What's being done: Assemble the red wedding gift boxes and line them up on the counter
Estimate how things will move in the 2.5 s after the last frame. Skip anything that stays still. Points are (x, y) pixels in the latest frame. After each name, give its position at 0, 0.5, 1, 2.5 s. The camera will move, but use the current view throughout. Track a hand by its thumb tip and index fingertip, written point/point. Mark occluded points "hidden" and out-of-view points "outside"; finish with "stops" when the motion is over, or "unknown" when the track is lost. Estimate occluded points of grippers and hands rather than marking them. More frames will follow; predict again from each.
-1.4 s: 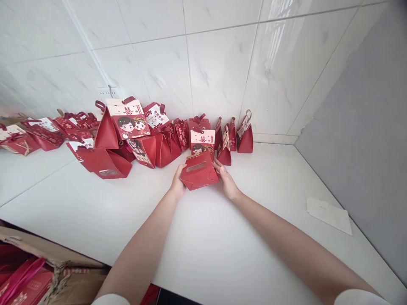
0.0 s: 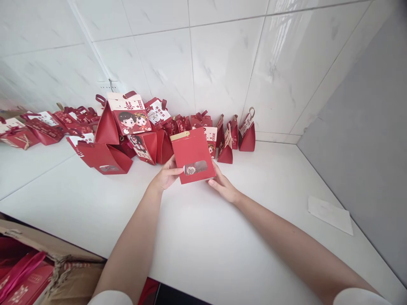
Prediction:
red gift box with clear window and gold strap: (193, 156) (193, 169) (193, 170) (180, 169)
left hand: (184, 169)/(186, 154) (184, 183)/(190, 165) (183, 182)/(190, 169) (162, 177)/(174, 175)
right hand: (209, 179)/(210, 156) (207, 180)/(206, 165) (208, 179)/(208, 171) (219, 172)/(211, 174)

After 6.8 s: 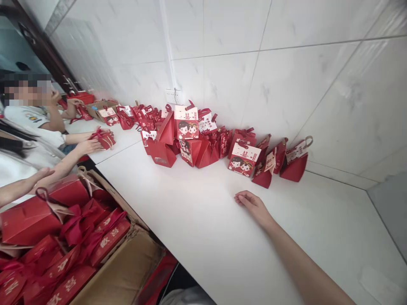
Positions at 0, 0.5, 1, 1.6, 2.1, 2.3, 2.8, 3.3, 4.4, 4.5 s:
red and cream gift box with cartoon couple: (265, 169) (265, 169) (267, 169) (249, 179) (240, 175) (241, 176) (238, 177) (238, 174) (235, 178) (234, 179)
right hand: (240, 195)/(236, 197) (298, 154)/(294, 154) (280, 162)/(276, 160) (259, 172)/(251, 169) (244, 168)/(240, 166) (240, 166)/(235, 163) (240, 164)/(236, 161) (242, 162)/(241, 160) (240, 167)/(241, 170) (239, 167)/(240, 170)

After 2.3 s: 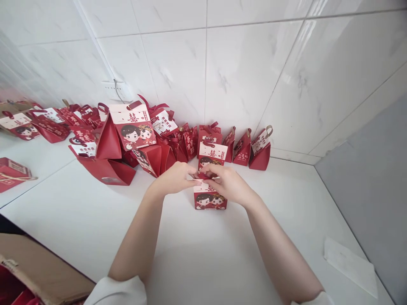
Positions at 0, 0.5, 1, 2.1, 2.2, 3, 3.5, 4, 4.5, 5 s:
red and cream gift box with cartoon couple: (211, 194) (207, 196) (206, 194) (203, 198) (203, 199) (202, 199) (208, 193) (207, 191) (204, 183) (198, 183)
left hand: (201, 182)/(200, 185) (204, 185)/(195, 188) (190, 174)/(194, 160) (203, 182)/(194, 188) (202, 182)/(190, 186) (199, 183)/(193, 185) (203, 178)/(195, 182) (204, 183)/(201, 187) (200, 171)/(202, 174) (186, 178)/(179, 182)
right hand: (207, 180)/(201, 177) (207, 178)/(202, 176) (208, 176)/(207, 173) (208, 181)/(209, 184) (207, 181)/(209, 184) (206, 186)/(208, 186) (213, 179)/(208, 180) (213, 182)/(212, 186) (214, 171)/(210, 174) (215, 175)/(212, 176)

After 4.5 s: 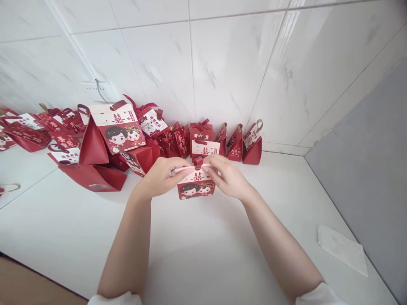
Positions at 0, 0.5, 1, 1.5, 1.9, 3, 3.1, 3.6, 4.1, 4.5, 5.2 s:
red and cream gift box with cartoon couple: (196, 182) (191, 183) (191, 173) (191, 171) (192, 172) (194, 170) stops
left hand: (191, 171)/(194, 173) (178, 179)/(172, 183) (175, 168)/(185, 168) (176, 168)/(185, 167) (178, 171)/(185, 169) (182, 178)/(184, 177) (181, 175)/(185, 174) (191, 181)/(190, 174) (182, 174)/(190, 174) stops

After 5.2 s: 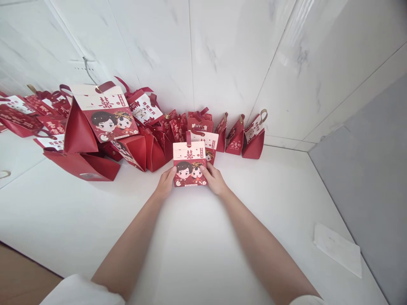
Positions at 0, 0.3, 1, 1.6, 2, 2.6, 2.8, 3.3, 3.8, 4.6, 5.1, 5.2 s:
red and cream gift box with cartoon couple: (190, 164) (190, 164) (190, 164) (185, 167) (187, 161) (186, 166) (183, 158) (182, 165) (180, 166) (184, 175) (178, 173) (178, 173)
left hand: (177, 167)/(184, 166) (177, 167)/(185, 166) (177, 167)/(185, 167) (177, 173)/(185, 161) (173, 171)/(184, 158) (181, 176)/(180, 158) (171, 167)/(178, 159) (166, 163)/(178, 161) (168, 163)/(178, 162) (163, 167)/(171, 187) (169, 166)/(179, 175) (170, 167)/(181, 175)
right hand: (201, 167)/(198, 164) (201, 167)/(198, 164) (202, 167)/(198, 164) (191, 184)/(184, 173) (192, 180)/(190, 168) (189, 187)/(193, 165) (194, 177)/(203, 155) (191, 182)/(194, 163) (187, 188)/(195, 159) (195, 185)/(194, 170) (195, 180)/(193, 165) (194, 182)/(193, 165)

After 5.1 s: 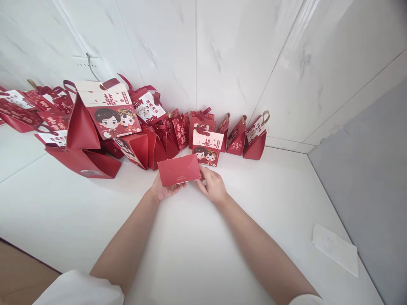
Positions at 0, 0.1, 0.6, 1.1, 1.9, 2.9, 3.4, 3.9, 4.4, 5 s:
red and cream gift box with cartoon couple: (180, 171) (180, 171) (180, 174) (179, 173) (183, 164) (203, 183) (208, 186) stops
left hand: (170, 165)/(181, 173) (172, 166)/(183, 174) (172, 161)/(184, 162) (175, 164)/(178, 160) (172, 168)/(180, 161) (188, 174)/(196, 170) (199, 188)/(202, 175) stops
right hand: (197, 179)/(195, 163) (195, 181)/(195, 164) (194, 182)/(197, 162) (190, 186)/(186, 166) (191, 185)/(188, 177) (211, 171)/(203, 166) (232, 182)/(226, 179) (229, 172)/(224, 173) (217, 167)/(209, 166) (211, 170)/(198, 167)

